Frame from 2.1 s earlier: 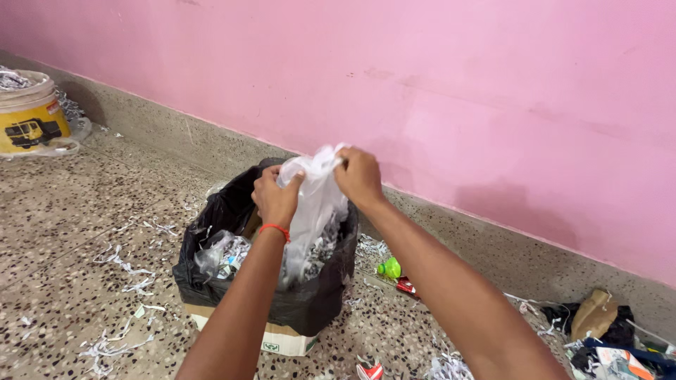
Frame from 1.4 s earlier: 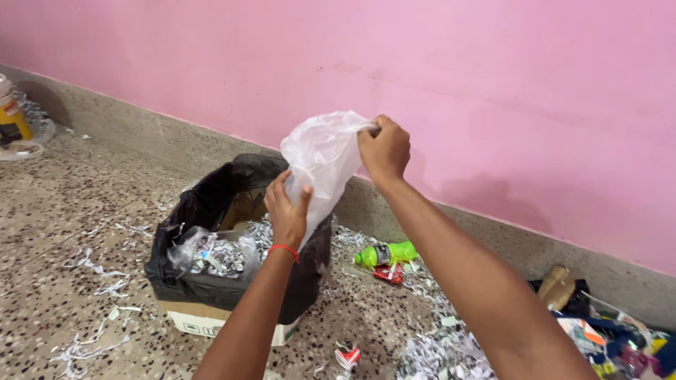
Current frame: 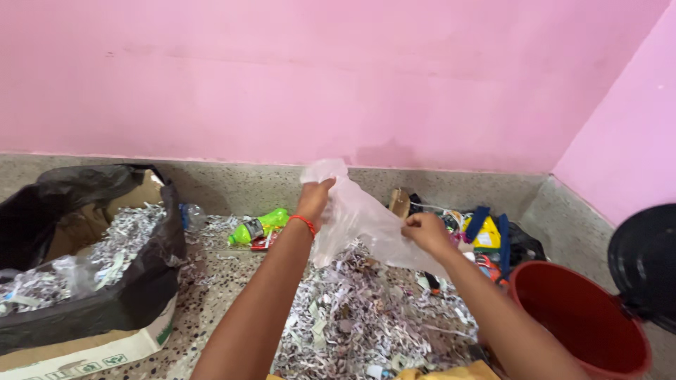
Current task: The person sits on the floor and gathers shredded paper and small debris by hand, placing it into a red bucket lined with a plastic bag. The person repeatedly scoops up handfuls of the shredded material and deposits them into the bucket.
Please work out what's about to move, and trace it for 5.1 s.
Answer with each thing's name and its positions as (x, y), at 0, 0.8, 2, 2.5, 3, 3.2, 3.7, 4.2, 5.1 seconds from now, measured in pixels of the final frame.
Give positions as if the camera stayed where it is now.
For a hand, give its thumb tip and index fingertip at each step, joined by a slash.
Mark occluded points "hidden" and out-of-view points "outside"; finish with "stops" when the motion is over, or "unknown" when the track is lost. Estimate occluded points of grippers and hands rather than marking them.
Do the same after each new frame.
translucent white plastic bag: (359, 220) (510, 277) outside (644, 299) outside (639, 285) (590, 304) (613, 320) (598, 304)
left hand: (333, 180)/(331, 188) (445, 192)/(431, 182) (545, 230)/(565, 210) (546, 241)/(547, 220) (527, 233)/(558, 200) (534, 227)/(562, 200) (525, 262)/(527, 249) (569, 271)/(567, 261) (560, 286)/(559, 284)
right hand: (404, 230)/(406, 228) (559, 274)/(546, 250) outside outside/(668, 311) outside outside (661, 336)/(624, 319) (600, 324)/(594, 309) (601, 303)/(586, 294)

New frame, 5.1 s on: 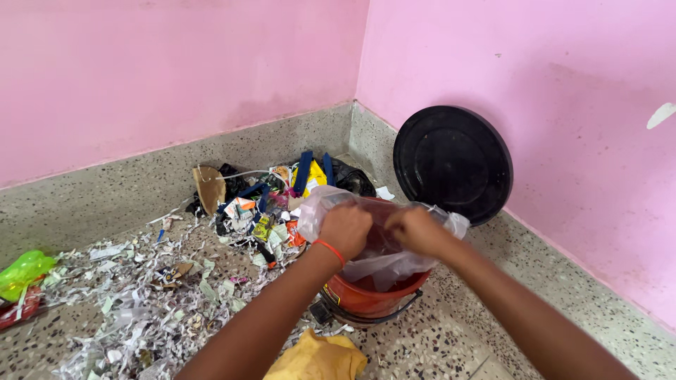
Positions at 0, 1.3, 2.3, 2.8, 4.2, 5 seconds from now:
translucent white plastic bag: (382, 243) (386, 243) (402, 218) stops
handful of shredded paper: hidden hidden hidden hidden (133, 359) (148, 355)
left hand: (360, 230)/(360, 227) (367, 256)/(358, 202) (313, 221)/(282, 181) (184, 269)/(143, 239) (124, 376)/(107, 354) outside/(127, 357)
right hand: (393, 233)/(383, 227) (401, 266)/(390, 212) (324, 219)/(329, 179) (208, 271)/(207, 227) (154, 377)/(148, 351) outside/(174, 349)

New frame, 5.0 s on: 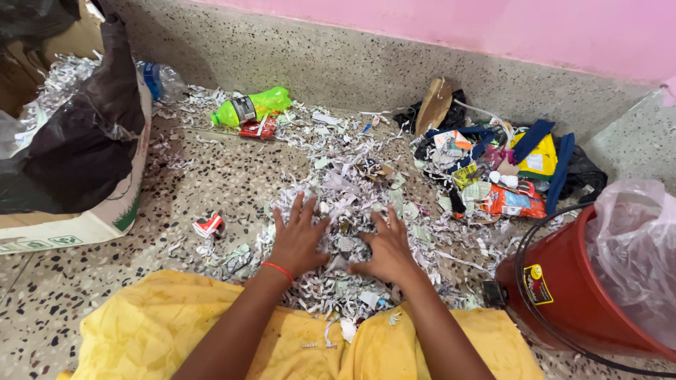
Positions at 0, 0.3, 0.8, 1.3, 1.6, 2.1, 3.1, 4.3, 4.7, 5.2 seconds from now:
handful of shredded paper: (344, 230) (337, 230) (335, 230) (358, 195) (385, 159) (434, 172) outside hidden hidden hidden
left hand: (324, 258)/(329, 220) (315, 249)/(313, 246) (311, 244)/(310, 244) (331, 208)/(329, 202) (353, 155)/(355, 146) (408, 160)/(409, 141) outside outside outside (563, 171)/(562, 120)
right hand: (350, 271)/(361, 238) (352, 259)/(352, 249) (351, 260)/(349, 248) (380, 230)/(379, 215) (414, 177)/(414, 151) (457, 192)/(458, 166) outside outside outside (617, 221)/(631, 159)

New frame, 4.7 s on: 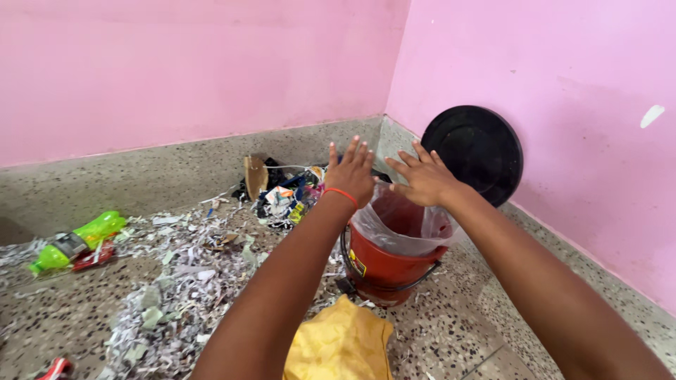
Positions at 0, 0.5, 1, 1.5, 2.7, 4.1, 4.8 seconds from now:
handful of shredded paper: hidden hidden hidden (208, 293) (219, 301) stops
left hand: (377, 177)/(371, 150) (282, 193)/(271, 166) (186, 259)/(174, 238) (193, 296)/(182, 272) (199, 314)/(202, 311) (205, 318)/(200, 292) (205, 316)/(199, 291)
right hand: (392, 190)/(388, 158) (320, 207)/(315, 172) (247, 266)/(237, 231) (220, 302)/(217, 273) (236, 316)/(235, 300) (232, 315)/(233, 281) (233, 315)/(231, 288)

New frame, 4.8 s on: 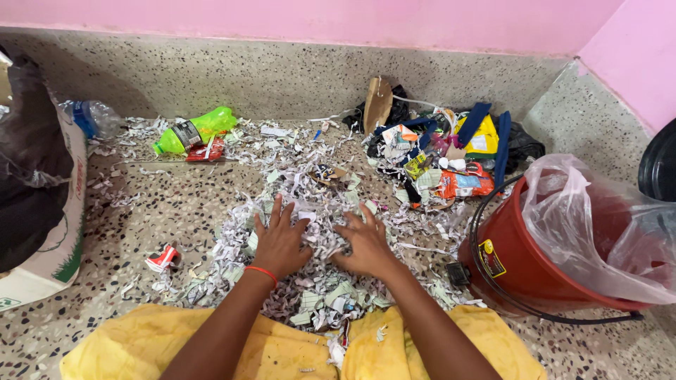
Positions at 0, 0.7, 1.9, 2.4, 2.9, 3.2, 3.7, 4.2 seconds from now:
handful of shredded paper: (322, 241) (319, 241) (335, 228) (376, 202) (421, 187) (418, 194) (344, 199) (461, 174)
left hand: (308, 251)/(305, 222) (297, 251)/(298, 245) (304, 236)/(303, 237) (346, 186)/(345, 182) (389, 171)/(388, 169) (392, 175)/(390, 171) (322, 173)/(320, 172) (439, 140)/(435, 135)
right hand: (336, 260)/(337, 229) (339, 264)/(333, 242) (359, 244)/(358, 231) (401, 214)/(398, 195) (442, 202)/(442, 184) (440, 206)/(439, 188) (366, 207)/(365, 189) (486, 184)/(487, 164)

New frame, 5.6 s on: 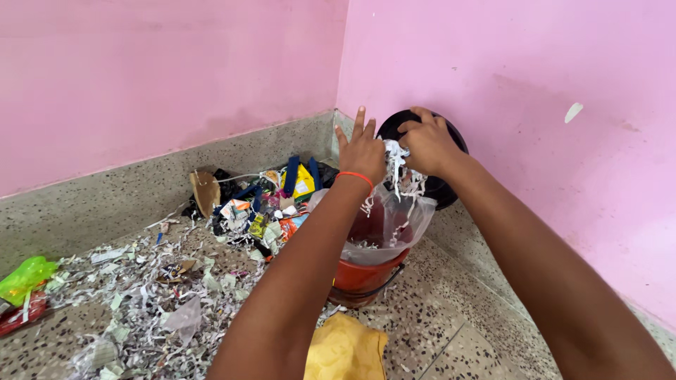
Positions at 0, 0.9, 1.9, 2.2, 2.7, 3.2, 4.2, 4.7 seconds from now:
handful of shredded paper: (399, 169) (387, 188) (385, 190) (384, 187) (387, 181) (383, 179) (359, 241) (359, 241)
left hand: (376, 160)/(377, 156) (367, 174)/(364, 173) (367, 176)/(366, 172) (366, 172)/(364, 169) (370, 163)/(368, 161) (362, 158)/(361, 158) (372, 177)/(364, 149) (336, 182)/(326, 153)
right hand: (412, 163)/(404, 150) (404, 184)/(393, 170) (406, 188)/(395, 175) (403, 184)/(395, 172) (403, 179)/(395, 164) (400, 174)/(396, 161) (378, 177)/(380, 148) (354, 189)/(357, 156)

